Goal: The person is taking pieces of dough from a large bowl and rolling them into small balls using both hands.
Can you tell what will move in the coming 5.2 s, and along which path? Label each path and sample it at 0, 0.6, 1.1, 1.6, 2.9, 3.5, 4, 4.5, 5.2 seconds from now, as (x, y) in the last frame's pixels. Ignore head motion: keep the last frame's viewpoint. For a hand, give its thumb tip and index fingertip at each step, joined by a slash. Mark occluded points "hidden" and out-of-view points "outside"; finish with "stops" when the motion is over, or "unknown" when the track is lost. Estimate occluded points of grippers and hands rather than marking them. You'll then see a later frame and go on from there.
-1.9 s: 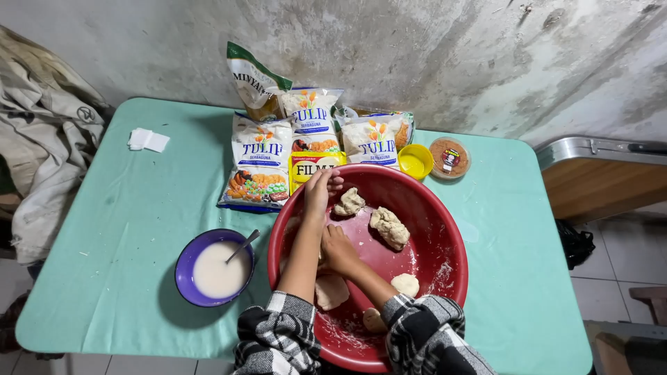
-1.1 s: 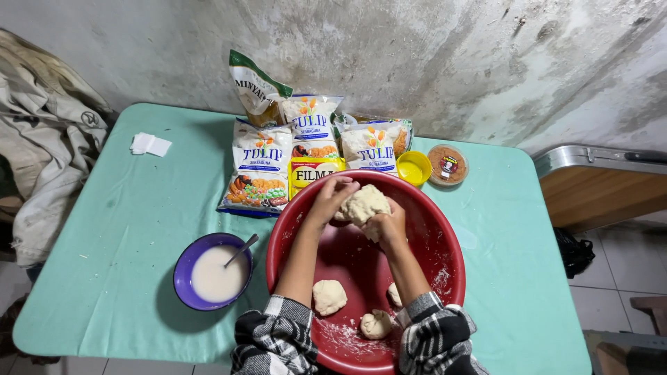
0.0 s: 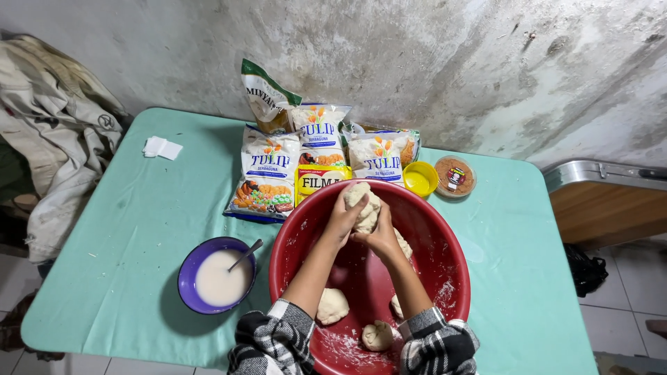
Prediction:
pale dough lump: (363, 206) (372, 210) (372, 208) (365, 205) (363, 210) (368, 215) (377, 223) (402, 225) (383, 208)
rough dough chunk: hidden hidden hidden hidden hidden hidden (347, 196) (360, 232) (334, 253)
left hand: (374, 193)/(355, 180) (390, 229)/(368, 187) (393, 227)/(369, 190) (385, 210)/(364, 192) (346, 191)/(356, 192) (349, 185)/(365, 187) (329, 182)/(347, 182) (364, 257)/(361, 229) (376, 205)/(364, 209)
right hand: (347, 236)/(373, 200) (357, 231)/(368, 209) (364, 212)/(366, 203) (368, 220)/(368, 214) (356, 223)/(360, 212) (357, 226)/(358, 218) (363, 225)/(364, 217) (400, 219)/(405, 212) (395, 195)/(382, 194)

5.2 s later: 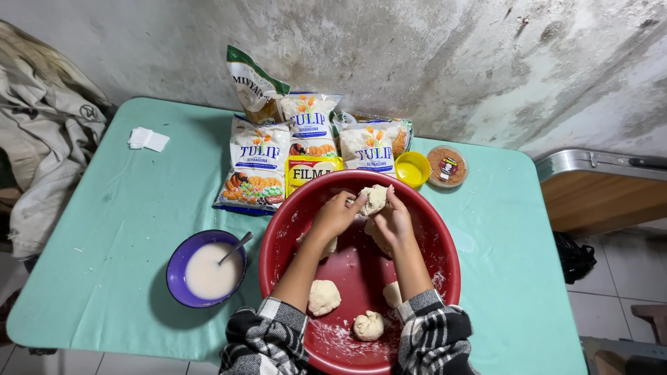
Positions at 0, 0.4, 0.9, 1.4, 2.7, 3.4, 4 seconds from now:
pale dough lump: (374, 199) (367, 194) (352, 206) (349, 210) (370, 207) (375, 203) (359, 206)
left hand: (367, 196)/(356, 200) (375, 202)/(355, 183) (344, 177)/(351, 190) (333, 176)/(350, 196) (373, 208)/(364, 197) (375, 202)/(367, 195) (356, 194)/(356, 192)
right hand: (387, 186)/(374, 185) (394, 185)/(371, 178) (390, 184)/(366, 178) (377, 196)/(352, 191) (397, 184)/(378, 189) (377, 189)/(370, 193) (368, 190)/(362, 199)

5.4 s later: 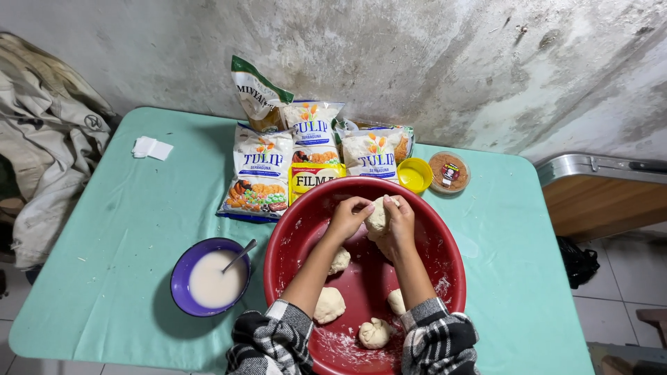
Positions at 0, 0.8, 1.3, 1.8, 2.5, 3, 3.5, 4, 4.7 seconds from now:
pale dough lump: (378, 214) (370, 200) (373, 212) (357, 208) (377, 204) (380, 205) (364, 200) (374, 210) (371, 215)
left hand: (375, 206)/(373, 202) (354, 184)/(357, 196) (370, 194)/(371, 192) (360, 188)/(357, 194) (386, 221)/(371, 205) (381, 213)/(370, 202) (359, 196)/(359, 197) (371, 210)/(368, 201) (376, 202)/(371, 200)
right hand: (385, 195)/(384, 201) (375, 196)/(373, 209) (377, 197)/(364, 218) (366, 204)/(354, 208) (374, 199)/(374, 198) (374, 196)/(376, 194) (379, 191)/(371, 188) (383, 190)/(367, 198) (362, 216)/(360, 200)

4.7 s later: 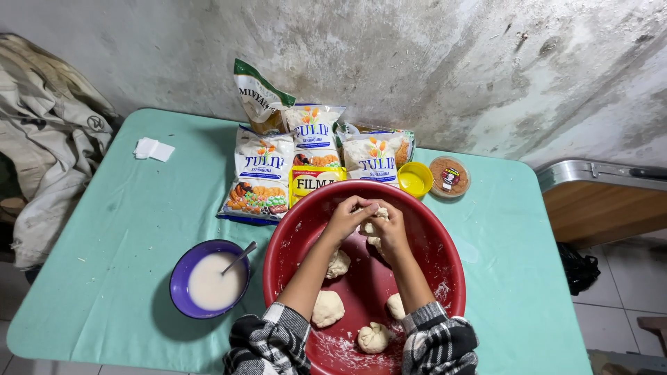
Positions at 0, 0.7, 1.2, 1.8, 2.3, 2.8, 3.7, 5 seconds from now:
pale dough lump: (373, 220) (363, 224) (383, 210) (384, 221) (376, 206) (370, 205) (386, 197) (378, 201)
left hand: (378, 207)/(373, 205) (367, 190)/(372, 198) (363, 191)/(365, 193) (401, 244)/(383, 210) (369, 200)/(366, 199) (364, 200)/(361, 195) (350, 190)/(359, 218) (370, 200)/(369, 230)
right hand: (363, 221)/(362, 205) (371, 201)/(358, 192) (415, 194)/(374, 192) (393, 198)/(384, 208) (398, 193)/(373, 186) (362, 203)/(362, 200) (384, 199)/(385, 220) (383, 200)/(375, 221)

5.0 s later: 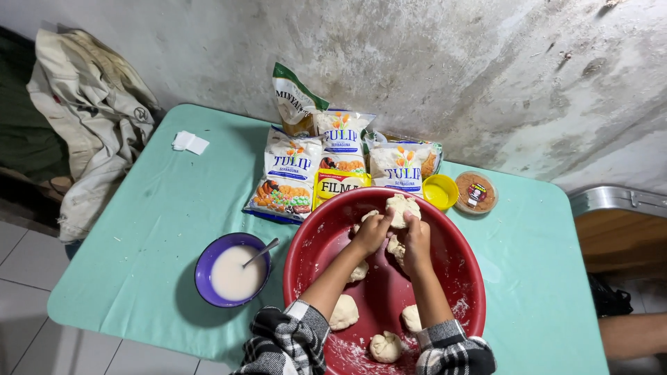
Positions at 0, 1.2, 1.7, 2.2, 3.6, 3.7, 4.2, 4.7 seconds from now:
pale dough lump: (401, 210) (395, 210) (402, 213) (402, 213) (408, 218) (408, 219) (400, 224) (394, 222)
left hand: (393, 208)/(389, 238) (396, 217)/(390, 231) (404, 210)/(392, 233) (409, 215)/(391, 234) (407, 242)/(392, 229) (398, 214)/(394, 215) (402, 202)/(388, 212) (391, 210)/(390, 214)
right hand: (407, 209)/(397, 229) (401, 214)/(387, 231) (401, 217)/(401, 240) (420, 206)/(400, 223) (395, 215)/(405, 214) (392, 219)/(403, 216) (380, 228)/(390, 218) (377, 239)/(395, 212)

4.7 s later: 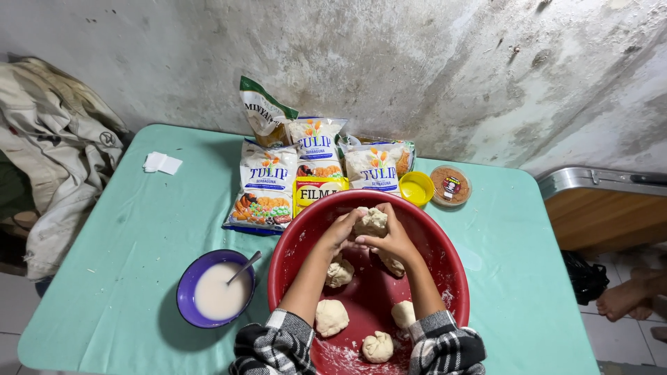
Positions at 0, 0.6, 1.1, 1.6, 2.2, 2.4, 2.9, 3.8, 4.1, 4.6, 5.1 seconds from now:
pale dough lump: (372, 222) (385, 230) (385, 226) (367, 223) (378, 225) (370, 224) (366, 230) (368, 228) stops
left hand: (368, 210)/(368, 214) (381, 242)/(380, 226) (396, 236)/(386, 219) (370, 214)/(366, 219) (374, 215)/(372, 213) (364, 211)/(363, 214) (368, 213)/(366, 211) (379, 208)/(383, 211) (374, 211)/(374, 208) (368, 217)/(371, 204) (360, 201)/(372, 205)
right hand: (356, 240)/(372, 212) (399, 201)/(385, 222) (411, 199)/(386, 221) (374, 211)/(370, 215) (386, 205)/(381, 217) (378, 206)/(370, 199) (371, 213)/(366, 213) (381, 208)/(372, 209) (388, 205)/(372, 203) (373, 207)/(366, 209) (359, 219)/(361, 203)

